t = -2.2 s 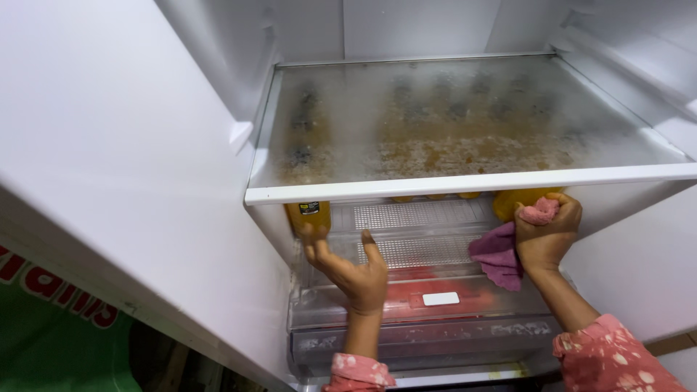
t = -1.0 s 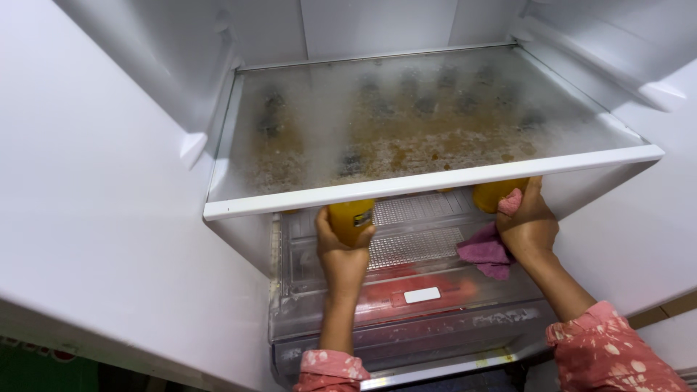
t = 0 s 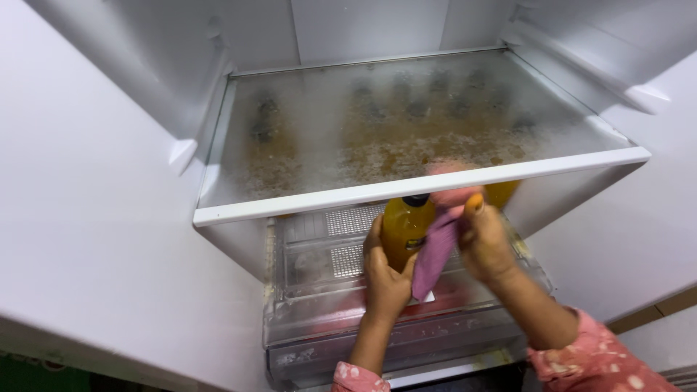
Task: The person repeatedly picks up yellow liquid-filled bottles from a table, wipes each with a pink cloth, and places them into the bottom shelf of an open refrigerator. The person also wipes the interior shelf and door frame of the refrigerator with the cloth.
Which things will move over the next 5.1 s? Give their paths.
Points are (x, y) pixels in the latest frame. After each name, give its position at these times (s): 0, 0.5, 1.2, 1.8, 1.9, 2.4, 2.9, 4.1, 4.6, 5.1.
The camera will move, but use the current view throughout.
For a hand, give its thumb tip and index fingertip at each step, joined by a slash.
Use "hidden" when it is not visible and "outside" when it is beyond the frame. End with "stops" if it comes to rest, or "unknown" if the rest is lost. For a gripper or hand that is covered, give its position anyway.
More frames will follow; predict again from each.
pink and purple cloth: (439, 234) (438, 271) (445, 279) (457, 276) (450, 279) (456, 260) (446, 282) (469, 249) (471, 246) (428, 252)
black-capped bottle of yellow juice: (406, 229) (417, 231) (425, 233) (440, 236) (433, 233) (428, 233) (407, 228) (464, 193) (462, 187) (459, 181)
left hand: (419, 252)/(380, 215) (425, 264)/(386, 218) (436, 264)/(390, 223) (446, 269)/(408, 222) (433, 258)/(402, 229) (442, 266)/(407, 227) (422, 251)/(381, 223) (437, 267)/(397, 217) (436, 267)/(398, 218) (385, 246)/(351, 220)
right hand: (479, 205)/(455, 215) (437, 217)/(417, 218) (435, 218)/(421, 212) (447, 205)/(421, 221) (440, 220)/(425, 218) (445, 209)/(422, 207) (435, 227)/(423, 230) (457, 204)/(486, 187) (464, 196)/(487, 195) (413, 224)/(421, 208)

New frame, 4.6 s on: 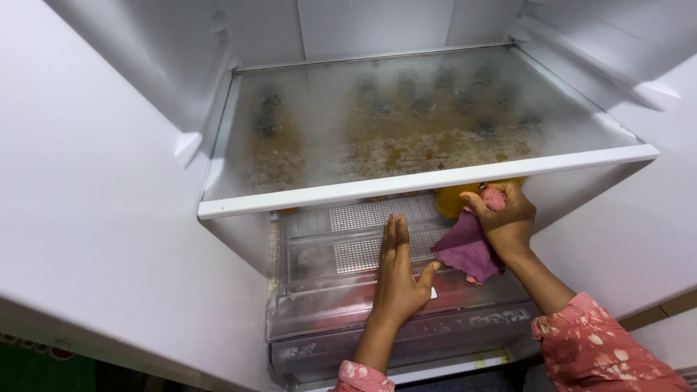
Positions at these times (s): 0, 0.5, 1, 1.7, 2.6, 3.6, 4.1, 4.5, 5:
pink and purple cloth: (470, 244) (428, 249) (287, 169) (327, 227) (370, 268) (391, 291) (384, 312) (408, 302) (431, 268)
black-capped bottle of yellow juice: (274, 161) (274, 161) (274, 161) (307, 223) (339, 254) (357, 253) (336, 238) (372, 229) (415, 194)
left hand: (436, 264)/(398, 215) (385, 242)/(351, 217) (287, 235)/(261, 224) (285, 245)/(267, 222) (353, 274)/(306, 239) (395, 293)/(327, 232) (368, 255)/(317, 226) (342, 253)/(341, 217) (365, 253)/(342, 221)
right hand: (465, 194)/(487, 193) (413, 221)/(422, 206) (284, 157)/(291, 145) (303, 208)/(316, 178) (365, 211)/(350, 208) (368, 235)/(355, 236) (371, 263)/(371, 249) (363, 259)/(381, 216) (406, 215)/(434, 183)

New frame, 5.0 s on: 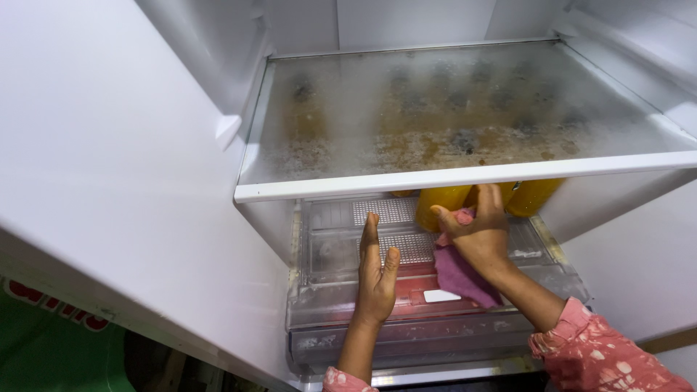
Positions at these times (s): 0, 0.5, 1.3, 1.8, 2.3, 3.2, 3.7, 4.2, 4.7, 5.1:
pink and purple cloth: (460, 268) (466, 265) (471, 208) (487, 209) (415, 261) (367, 217) (333, 236) (331, 230) stops
black-capped bottle of yellow juice: (306, 122) (306, 122) (306, 122) (306, 122) (306, 122) (306, 122) (306, 122) (331, 162) (361, 209) (305, 274)
left hand: (394, 248)/(371, 215) (398, 249)/(374, 216) (408, 252)/(388, 220) (411, 254)/(392, 223) (417, 265)/(402, 239) (317, 237)/(292, 223) (305, 231)/(284, 219) (306, 231)/(282, 215) (333, 246)/(298, 220) (324, 275)/(306, 240)
right hand: (437, 212)/(467, 181) (456, 212)/(454, 197) (463, 150)/(488, 152) (475, 160)/(491, 143) (399, 203)/(394, 199) (337, 174)/(344, 169) (315, 205)/(312, 205) (327, 166)/(334, 158) (366, 233)/(373, 199) (364, 277)/(339, 243)

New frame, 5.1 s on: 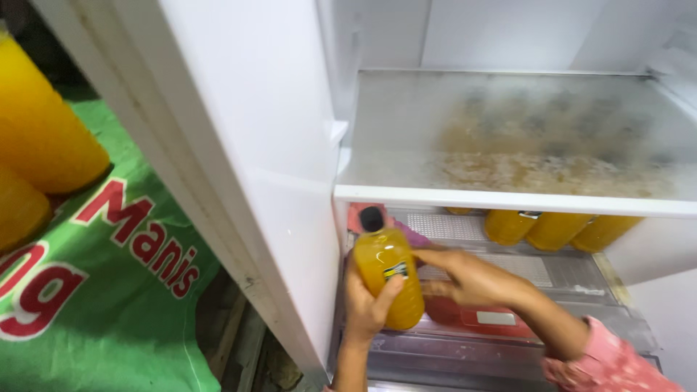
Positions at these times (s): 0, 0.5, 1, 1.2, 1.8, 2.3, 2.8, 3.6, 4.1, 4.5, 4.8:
pink and purple cloth: (401, 231) (420, 246) (417, 279) (428, 302) (433, 317) (448, 320) (449, 314) (460, 300) (403, 213) (390, 154) (386, 155)
black-capped bottle of yellow juice: (388, 272) (389, 277) (399, 261) (414, 267) (427, 269) (426, 281) (418, 240) (474, 210) stops
left hand: (401, 277)/(383, 241) (407, 293)/(377, 244) (425, 282)/(384, 237) (434, 289)/(394, 236) (469, 282)/(422, 243) (464, 294)/(416, 247) (451, 252)/(410, 219) (471, 255)/(450, 222) (390, 241)/(370, 226) (394, 241)/(376, 224) (391, 243)/(376, 227)
right hand: (429, 286)/(409, 249) (388, 262)/(382, 244) (436, 258)/(420, 233) (436, 263)/(410, 251) (437, 258)/(416, 252) (438, 256)/(431, 279) (437, 292)/(459, 229) (456, 260)/(458, 234) (414, 210)/(424, 204) (377, 162)/(386, 160) (387, 159)/(394, 158)

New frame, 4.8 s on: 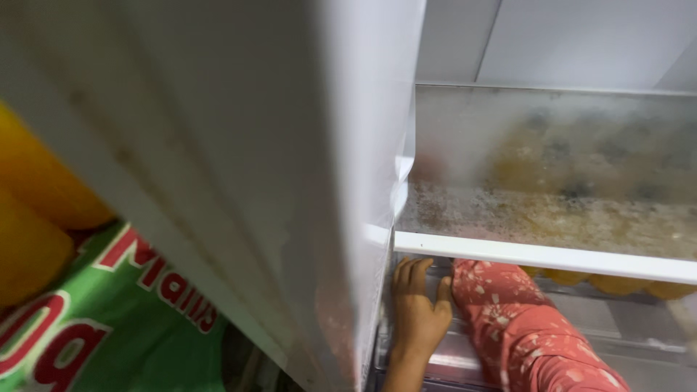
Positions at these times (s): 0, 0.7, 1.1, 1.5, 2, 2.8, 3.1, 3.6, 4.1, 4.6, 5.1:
pink and purple cloth: (429, 172) (423, 207) (418, 230) (414, 251) (439, 256) (427, 261) (400, 286) (397, 287) (394, 313) (438, 367) (445, 276)
left hand: (444, 281)/(429, 262) (455, 276)/(442, 260) (439, 285)/(426, 258) (419, 297)/(418, 293) (421, 300)/(424, 287) (423, 297)/(425, 289) (434, 318)/(431, 309) outside outside outside (449, 339)/(451, 332)
right hand: (433, 178)/(441, 177) (435, 191)/(437, 192) (424, 232)/(422, 234) (406, 216)/(403, 220) (429, 226)/(432, 221) (415, 229)/(409, 229) (400, 304)/(395, 286) (396, 270)/(398, 243) (395, 337)/(399, 294) (444, 364)/(449, 344) (452, 271)/(459, 247)

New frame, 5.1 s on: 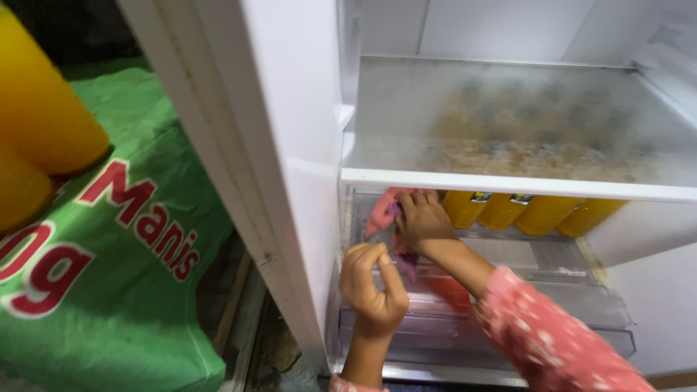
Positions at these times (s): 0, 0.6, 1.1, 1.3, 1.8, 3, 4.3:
pink and purple cloth: (390, 222) (356, 223) (352, 276) (420, 306) (369, 218) (414, 264) (436, 290)
left hand: (381, 253)/(382, 247) (424, 270)/(425, 262) (432, 262)/(432, 253) (381, 239)/(381, 232) (364, 259)/(359, 239) (384, 246)/(384, 236) (403, 255)/(399, 247)
right hand: (395, 217)/(401, 196) (359, 218)/(353, 207) (383, 290)/(376, 280) (410, 294)/(404, 275) (359, 195)/(358, 187) (411, 293)/(402, 264) (404, 325)/(401, 301)

